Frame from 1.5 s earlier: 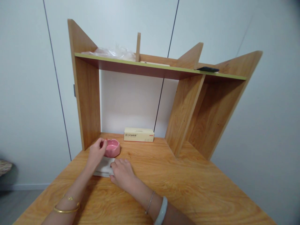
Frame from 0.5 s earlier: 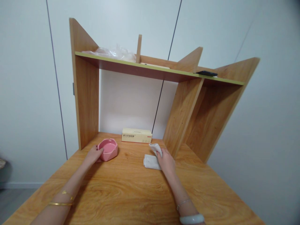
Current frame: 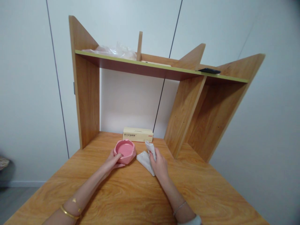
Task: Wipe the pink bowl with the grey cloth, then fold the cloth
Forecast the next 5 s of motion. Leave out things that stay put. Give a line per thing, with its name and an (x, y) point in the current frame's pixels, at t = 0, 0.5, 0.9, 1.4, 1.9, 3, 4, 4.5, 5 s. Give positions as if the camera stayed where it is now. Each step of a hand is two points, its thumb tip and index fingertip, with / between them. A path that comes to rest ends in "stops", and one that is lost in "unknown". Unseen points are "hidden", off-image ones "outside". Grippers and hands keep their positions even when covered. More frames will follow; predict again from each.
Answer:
pink bowl: (125, 152) (132, 158) (132, 157) (135, 158) (134, 157) (136, 158) (134, 159) stops
grey cloth: (147, 159) (147, 158) (143, 156) (149, 159) (150, 161) (153, 164) (153, 162) (151, 163) (152, 165)
left hand: (123, 154)/(120, 149) (129, 163)/(126, 151) (134, 164)/(127, 151) (136, 166)/(130, 155) (134, 164)/(129, 157) (137, 168)/(134, 154) (134, 169)/(134, 154) (132, 164)/(130, 157) (134, 167)/(131, 158)
right hand: (151, 154)/(150, 150) (148, 156)/(147, 151) (139, 161)/(138, 159) (142, 162)/(140, 165) (138, 166)/(138, 168) (138, 170)/(137, 167) (143, 164)/(142, 166) (137, 167)/(135, 167) (135, 169)/(134, 170)

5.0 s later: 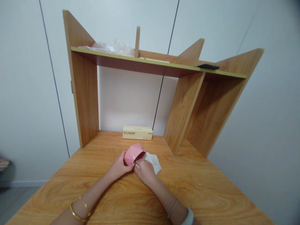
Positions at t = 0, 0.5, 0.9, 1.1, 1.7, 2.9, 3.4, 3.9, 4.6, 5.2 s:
pink bowl: (134, 154) (134, 155) (133, 153) (132, 153) (132, 153) (131, 159) (134, 159) (136, 160) (136, 161) (136, 156)
grey cloth: (152, 161) (154, 160) (153, 159) (153, 159) (146, 161) (155, 156) (156, 159) (160, 155) (159, 155) (156, 160)
left hand: (135, 164)/(132, 155) (136, 164)/(132, 155) (134, 161)/(130, 153) (134, 161)/(130, 151) (134, 160)/(131, 150) (130, 154)/(133, 155) (136, 161)/(132, 149) (136, 165)/(133, 147) (137, 166)/(135, 147) (139, 167)/(130, 146)
right hand: (135, 166)/(134, 167) (141, 162)/(140, 162) (141, 160)/(140, 161) (141, 161)/(140, 162) (142, 159)/(141, 161) (141, 157)/(138, 154) (143, 157)/(152, 148) (144, 153)/(150, 138) (145, 154)/(149, 139) (146, 154)/(151, 144)

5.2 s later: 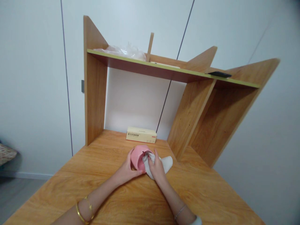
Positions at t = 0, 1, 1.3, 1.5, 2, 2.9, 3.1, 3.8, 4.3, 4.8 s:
left hand: (143, 170)/(134, 148) (141, 171)/(138, 148) (142, 168)/(131, 145) (141, 167)/(133, 147) (140, 171)/(139, 147) (140, 166)/(134, 147) (142, 171)/(138, 149) (143, 168)/(132, 146) (143, 171)/(137, 149) (138, 162)/(131, 145)

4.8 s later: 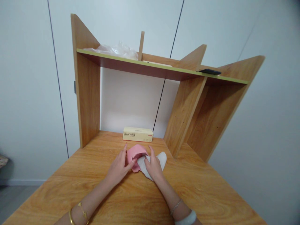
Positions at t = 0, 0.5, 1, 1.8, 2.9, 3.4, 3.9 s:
left hand: (134, 161)/(127, 145) (137, 167)/(133, 149) (135, 162)/(128, 145) (135, 167)/(135, 148) (134, 162)/(129, 146) (134, 168)/(131, 150) (137, 163)/(129, 146)

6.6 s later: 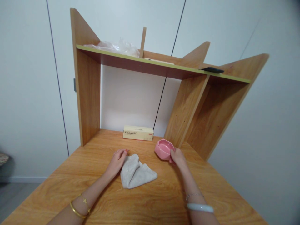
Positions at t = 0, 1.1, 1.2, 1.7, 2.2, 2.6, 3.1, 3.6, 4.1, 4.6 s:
grey cloth: (136, 173) (135, 174) (135, 173) (134, 158) (130, 158) (131, 159) (130, 160) (133, 156) (134, 160) (134, 166)
left hand: (127, 151)/(129, 152) (127, 158)/(128, 150) (126, 157)/(126, 148) (115, 148)/(109, 137) (107, 148)/(105, 142) (108, 148)/(107, 142) (110, 149)/(111, 143) (113, 151)/(114, 145) (114, 150)/(116, 145) (112, 147)/(115, 145)

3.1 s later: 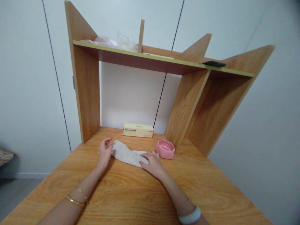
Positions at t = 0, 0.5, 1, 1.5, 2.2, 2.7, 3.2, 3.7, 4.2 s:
grey cloth: (130, 156) (133, 152) (134, 156) (134, 162) (135, 163) (129, 167) (131, 168) (131, 168) (130, 171)
left hand: (111, 145)/(111, 140) (114, 148)/(114, 142) (114, 146)/(116, 142) (113, 144)/(115, 142) (114, 142)/(117, 142) (110, 141)/(112, 140) (119, 150)/(119, 147) (115, 150)/(117, 152) (112, 150)/(113, 157)
right hand: (141, 162)/(140, 158) (150, 156)/(146, 154) (145, 162)/(143, 167) (140, 169)/(135, 175) (125, 180)/(124, 185) (138, 164)/(135, 169) (151, 161)/(149, 155) (155, 161)/(151, 157) (153, 172)/(154, 171)

